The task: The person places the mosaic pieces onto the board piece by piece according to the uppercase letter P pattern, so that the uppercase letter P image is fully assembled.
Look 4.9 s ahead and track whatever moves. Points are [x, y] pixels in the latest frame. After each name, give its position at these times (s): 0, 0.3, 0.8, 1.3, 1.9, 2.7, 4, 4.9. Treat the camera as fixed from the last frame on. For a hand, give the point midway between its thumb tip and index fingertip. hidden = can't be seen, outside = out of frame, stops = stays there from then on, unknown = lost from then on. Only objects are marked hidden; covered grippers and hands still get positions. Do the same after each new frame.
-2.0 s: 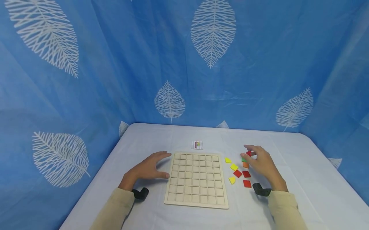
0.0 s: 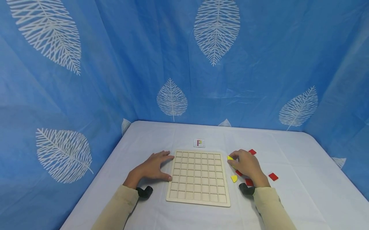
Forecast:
yellow mosaic tile with a cut corner: [230, 158] [230, 156] [225, 154] [214, 151] [206, 156] [205, 160] stops
right hand: [231, 160] [230, 159] [226, 156] [214, 153] [205, 158] [204, 163] stops

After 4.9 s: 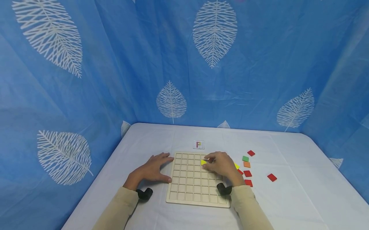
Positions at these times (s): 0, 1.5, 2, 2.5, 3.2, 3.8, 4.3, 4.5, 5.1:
right hand: [205, 163] [238, 148] [248, 149] [250, 158] [249, 165] stops

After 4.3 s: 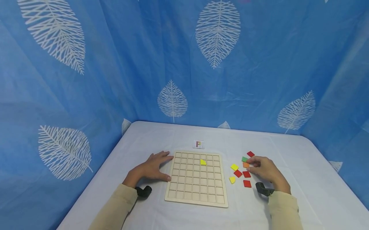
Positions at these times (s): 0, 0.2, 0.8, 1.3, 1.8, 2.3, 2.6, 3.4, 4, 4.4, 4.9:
orange square mosaic tile: [246, 165] [246, 165] [246, 165] [246, 166] [246, 165] [244, 162] [244, 160] [235, 151] [224, 148] [214, 149] [205, 152]
right hand: [249, 168] [250, 168] [250, 168] [250, 169] [249, 167] [247, 165] [247, 163] [239, 155] [227, 152] [216, 151] [206, 154]

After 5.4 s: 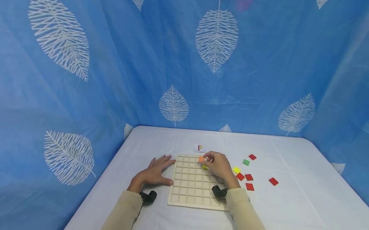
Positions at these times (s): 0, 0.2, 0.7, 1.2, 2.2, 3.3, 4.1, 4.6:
orange square mosaic tile: [201, 159] [200, 161] [199, 164] stops
right hand: [203, 162] [201, 163] [201, 166] [200, 166] [201, 167] [201, 162] [213, 156] [230, 150]

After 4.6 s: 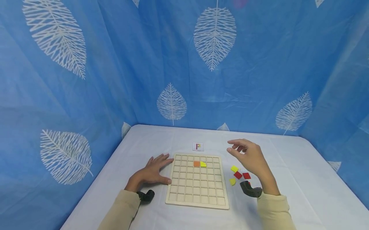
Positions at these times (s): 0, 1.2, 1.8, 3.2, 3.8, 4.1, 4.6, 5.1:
red square mosaic tile: [247, 176] [247, 176] [247, 176] [246, 177] [246, 177] [246, 176] [246, 174] [246, 163]
right hand: [229, 147] [250, 162] [248, 174] [249, 180] [248, 180] [248, 180] [249, 178] [249, 166]

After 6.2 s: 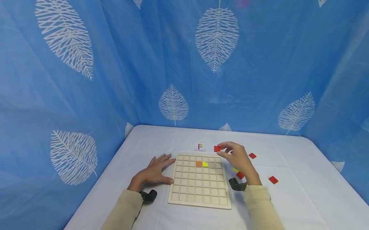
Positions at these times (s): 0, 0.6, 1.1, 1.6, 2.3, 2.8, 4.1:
red square mosaic tile: [217, 149] [202, 151] [197, 154] [195, 158] [194, 162] stops
right hand: [219, 151] [204, 153] [199, 156] [196, 160] [195, 163] stops

